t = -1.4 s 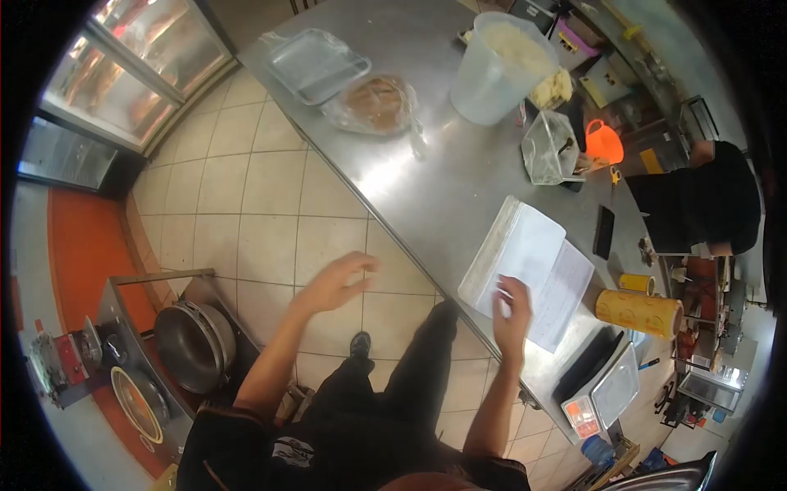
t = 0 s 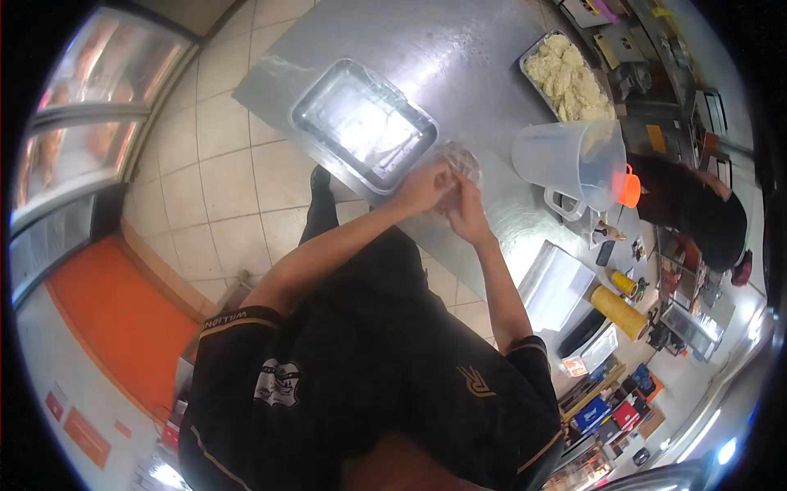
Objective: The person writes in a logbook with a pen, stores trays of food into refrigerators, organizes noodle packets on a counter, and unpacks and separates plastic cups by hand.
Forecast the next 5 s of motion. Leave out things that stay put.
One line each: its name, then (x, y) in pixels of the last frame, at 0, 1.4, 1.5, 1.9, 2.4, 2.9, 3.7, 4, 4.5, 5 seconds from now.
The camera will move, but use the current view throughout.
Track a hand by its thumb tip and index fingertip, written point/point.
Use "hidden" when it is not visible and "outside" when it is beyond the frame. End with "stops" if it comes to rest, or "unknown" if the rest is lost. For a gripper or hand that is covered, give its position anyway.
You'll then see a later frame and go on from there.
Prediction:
metal tray covered in plastic wrap: (364, 125) (364, 125) (362, 121) (347, 110) (201, 23) hidden hidden hidden hidden hidden
clear bag of brown food: (453, 179) (382, 132) (381, 136) (359, 122) (207, 31) hidden hidden hidden hidden hidden
left hand: (452, 182)/(446, 178) (315, 83)/(319, 74) (304, 83)/(299, 72) (291, 81)/(287, 78) (161, 10)/(164, 11) unknown
right hand: (451, 197)/(457, 175) (391, 151)/(439, 159) (386, 155)/(423, 162) (381, 145)/(403, 142) (225, 48)/(234, 42) outside unknown

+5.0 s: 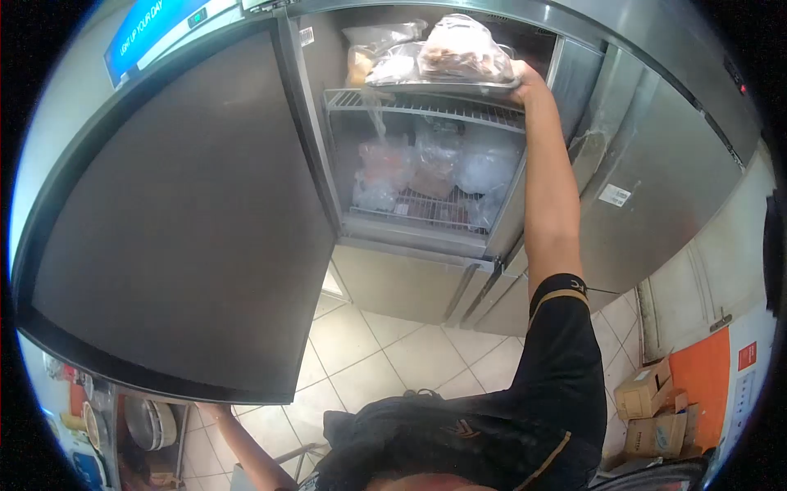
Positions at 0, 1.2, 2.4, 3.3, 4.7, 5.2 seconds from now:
metal tray covered in plastic wrap: (440, 76) (455, 82) hidden hidden hidden hidden
clear bag of brown food: (462, 52) (491, 71) hidden hidden hidden hidden
steel refrigerator door: (178, 233) (192, 222) (526, 189) hidden hidden hidden
left hand: (201, 379)/(193, 364) (189, 373)/(186, 355) (493, 215)/(475, 202) unknown
right hand: (497, 55)/(484, 55) (512, 65)/(527, 56) (477, 462)/(477, 461) outside outside unknown

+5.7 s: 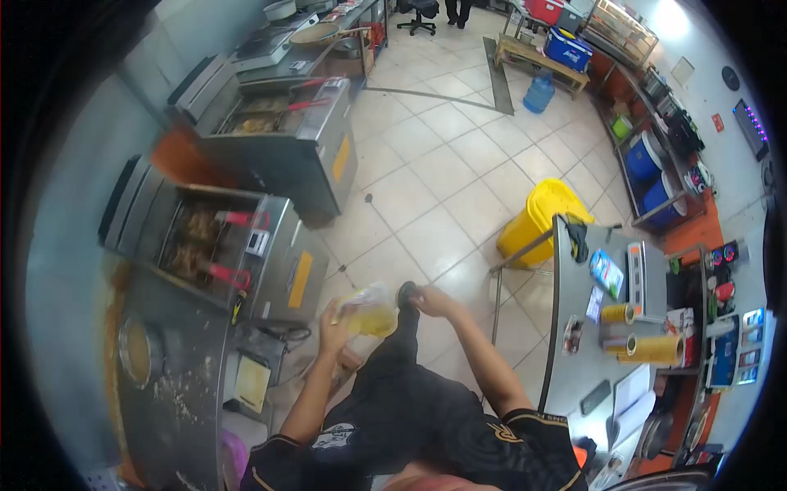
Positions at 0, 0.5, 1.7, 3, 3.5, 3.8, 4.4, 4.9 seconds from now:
plastic pouch of yellow oil: (366, 314) (393, 178) (357, 100) hidden hidden hidden hidden hidden
left hand: (348, 305)/(347, 304) (393, 148)/(389, 149) (355, 67)/(354, 72) (338, 87)/(336, 91) (338, 81)/(334, 86) (356, 77)/(352, 80) (347, 22)/(345, 24) outside
right hand: (411, 298)/(410, 293) (501, 270)/(501, 278) (358, 32)/(361, 35) (347, 92)/(345, 91) (393, 71)/(394, 73) (396, 50)/(401, 56) (377, 29)/(376, 33) outside

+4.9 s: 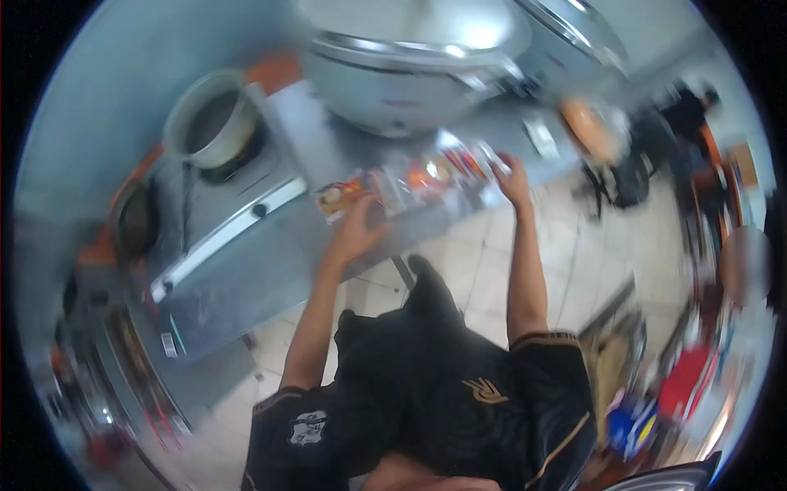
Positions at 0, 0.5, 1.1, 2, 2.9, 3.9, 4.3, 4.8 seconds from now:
whitish noodle packet: (391, 188) (391, 188) (391, 188) (391, 188) (391, 188) (391, 188) (396, 182) (423, 161)
orange noodle packet: (430, 174) (430, 176) (436, 175) (445, 173) (472, 152) stops
whitish noodle packet: (477, 162) hidden hidden (509, 143) stops
left hand: (390, 227)/(379, 197) (438, 193)/(416, 162) (445, 179)/(409, 157) (452, 186)/(433, 172) (483, 177)/(449, 155) (488, 171)/(490, 137) (425, 212)/(415, 179) (444, 173)/(413, 159)
right hand: (492, 164)/(500, 154) (409, 166)/(408, 143) (447, 158)/(449, 141) (481, 163)/(483, 138) (484, 152)/(484, 136) (501, 205)/(498, 194) (432, 191)/(423, 166) (472, 189)/(465, 168)

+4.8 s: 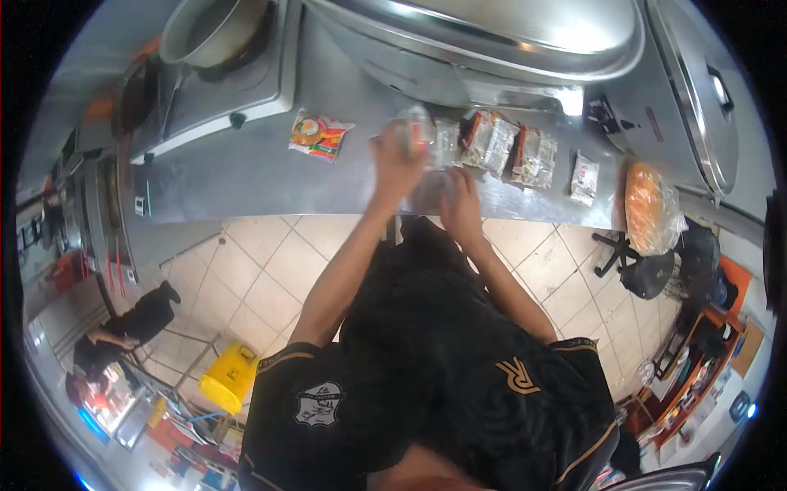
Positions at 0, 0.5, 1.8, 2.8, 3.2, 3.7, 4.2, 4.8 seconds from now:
whitish noodle packet: (413, 130) (433, 143) hidden hidden hidden hidden hidden hidden
blue pen: hidden hidden hidden hidden hidden (156, 423) (152, 402) (169, 436)
left hand: (428, 155)/(401, 123) (338, 136)/(315, 115) (335, 444)/(334, 436) outside (215, 475)/(214, 474) (168, 429)/(166, 428) (159, 401)/(155, 398) (170, 431)/(168, 427)
right hand: (439, 194)/(443, 167) (449, 201)/(451, 182) (325, 369)/(324, 360) (253, 460)/(254, 456) (231, 475)/(233, 474) (182, 457)/(181, 454) (171, 438)/(172, 435) (172, 433)/(168, 431)

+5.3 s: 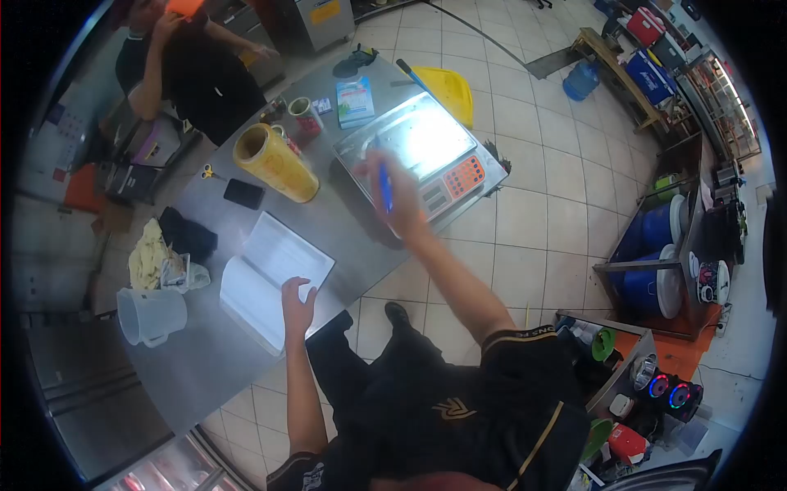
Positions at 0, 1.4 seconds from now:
blue pen: (385, 188) (296, 291)
left hand: (312, 290)/(305, 280) (287, 320)/(266, 323)
right hand: (373, 165)/(366, 161) (308, 278)/(301, 274)

